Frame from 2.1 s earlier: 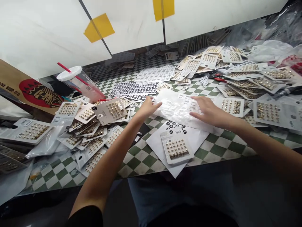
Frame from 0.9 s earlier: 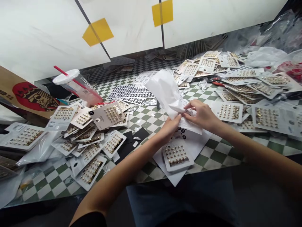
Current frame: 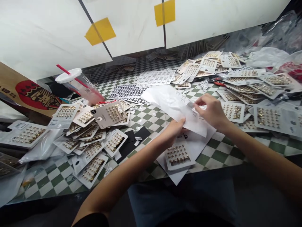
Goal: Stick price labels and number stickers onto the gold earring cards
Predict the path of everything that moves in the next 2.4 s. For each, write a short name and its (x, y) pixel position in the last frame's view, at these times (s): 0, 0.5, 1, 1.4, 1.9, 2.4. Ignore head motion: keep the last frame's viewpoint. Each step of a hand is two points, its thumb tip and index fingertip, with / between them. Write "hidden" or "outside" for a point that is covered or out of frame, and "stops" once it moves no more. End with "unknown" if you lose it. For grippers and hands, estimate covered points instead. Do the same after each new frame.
small white price label: (191, 105) (184, 128) (168, 143) (174, 142) (178, 140) hidden
left hand: (186, 117)/(190, 118) (183, 127)/(179, 131) (168, 142)/(160, 137) (169, 141)/(165, 139) (166, 138)/(165, 139) (167, 143)/(166, 150)
right hand: (194, 104)/(195, 107) (191, 137)/(185, 138) (174, 143)/(177, 140) (173, 151)/(167, 139) (180, 140)/(174, 143) (189, 136)/(181, 136)

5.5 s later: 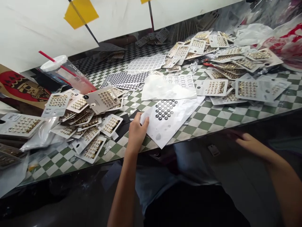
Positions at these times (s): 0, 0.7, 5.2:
right hand: (228, 136)/(222, 139) (242, 131)/(244, 136) (181, 154)/(175, 156)

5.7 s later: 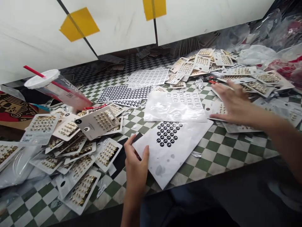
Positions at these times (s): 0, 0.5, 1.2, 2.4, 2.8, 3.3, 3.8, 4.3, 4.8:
white price label sheet: (175, 107) (175, 107) (178, 107) (181, 104) (170, 108) stops
gold earring card: (216, 109) (224, 102) (198, 140) (198, 140) (198, 140) (198, 140) (194, 140) (196, 145) (196, 151)
small white price label: hidden hidden hidden (186, 83) (189, 105) (195, 148) (182, 140) (190, 138) (192, 140)
left hand: (147, 146)/(135, 135) (142, 146)/(135, 135) (158, 107)/(150, 96) (185, 83)/(185, 85) (188, 124)/(189, 128) (193, 152)/(195, 148) (179, 144)/(178, 148) (184, 140)/(185, 145) (187, 143)/(188, 146)
right hand: (210, 118)/(211, 88) (218, 114)/(228, 87) (196, 111)/(201, 98) (197, 109)/(192, 103) (203, 132)/(199, 132) (202, 150)/(201, 153) (191, 139)/(192, 117) (196, 140)/(189, 132) (197, 149)/(187, 141)

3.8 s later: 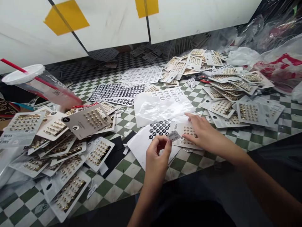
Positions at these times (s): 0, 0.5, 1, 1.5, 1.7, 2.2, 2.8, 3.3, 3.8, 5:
gold earring card: (186, 136) (188, 140) (188, 147) (177, 190) stops
gold earring card: hidden hidden hidden hidden hidden (250, 95) (256, 90) (202, 145) (184, 136) (187, 143)
small white price label: (174, 136) (181, 133) (184, 136) (184, 136) (187, 136) (181, 135) (180, 135) (185, 140) (168, 133) (185, 141)
left hand: (171, 140)/(170, 144) (175, 135)/(176, 141) (178, 138)/(179, 142) (181, 138)/(180, 141) (183, 140)/(183, 143) (177, 139)/(177, 143) (177, 139)/(178, 142) (179, 139)/(177, 145) (166, 135)/(164, 139) (181, 142)/(179, 148)
right hand: (182, 134)/(184, 114) (186, 135)/(180, 128) (188, 143)/(178, 136) (265, 183)/(257, 180) (299, 199)/(279, 194) (278, 163)/(277, 166) (266, 85)/(264, 85) (204, 130)/(211, 130) (179, 122)/(177, 121) (160, 130)/(176, 126)

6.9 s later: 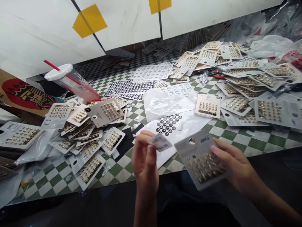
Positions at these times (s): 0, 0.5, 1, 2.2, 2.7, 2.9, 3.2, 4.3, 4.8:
sheet of round black number stickers: (170, 131) (170, 131) (170, 131) (170, 131) (170, 131) (170, 131) (159, 133) (153, 132) (150, 132)
gold earring card: (201, 160) (193, 148) (194, 149) (182, 148) stops
gold earring card: (208, 106) (208, 106) (208, 106) (207, 105) (201, 114) (201, 110) stops
small white price label: (161, 143) (193, 134) (191, 134) hidden hidden hidden hidden hidden hidden
left hand: (156, 141)/(161, 147) (186, 135)/(187, 138) (187, 135)/(185, 141) (170, 129)/(169, 127) (151, 105)/(143, 99) (148, 104)/(153, 109) (157, 126)/(153, 123) (155, 116)/(152, 117) (159, 116)/(158, 119)
right hand: (209, 148)/(196, 145) (196, 140)/(185, 128) (193, 138)/(184, 134) (205, 114)/(208, 88) (203, 126)/(192, 99) (184, 121)/(173, 110) (166, 128)/(157, 126) (165, 116)/(166, 119) (190, 104)/(197, 103)

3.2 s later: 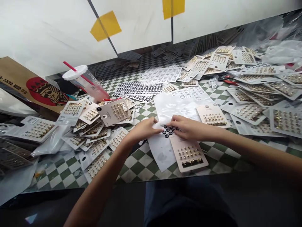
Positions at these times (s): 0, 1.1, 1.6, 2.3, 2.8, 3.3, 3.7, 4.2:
sheet of round black number stickers: (169, 137) (165, 136) (161, 136) stops
gold earring card: (213, 117) (213, 117) (210, 117) (208, 134) (209, 135) stops
round black number sticker: hidden hidden (167, 120) (207, 116) stops
left hand: (165, 129)/(160, 125) (163, 119)/(160, 120) (167, 119)/(166, 122) (206, 118)/(203, 120) (208, 117)/(205, 120) (207, 117)/(203, 120) stops
right hand: (174, 132)/(165, 128) (173, 119)/(174, 122) (199, 108)/(206, 108) (206, 125)/(202, 124) stops

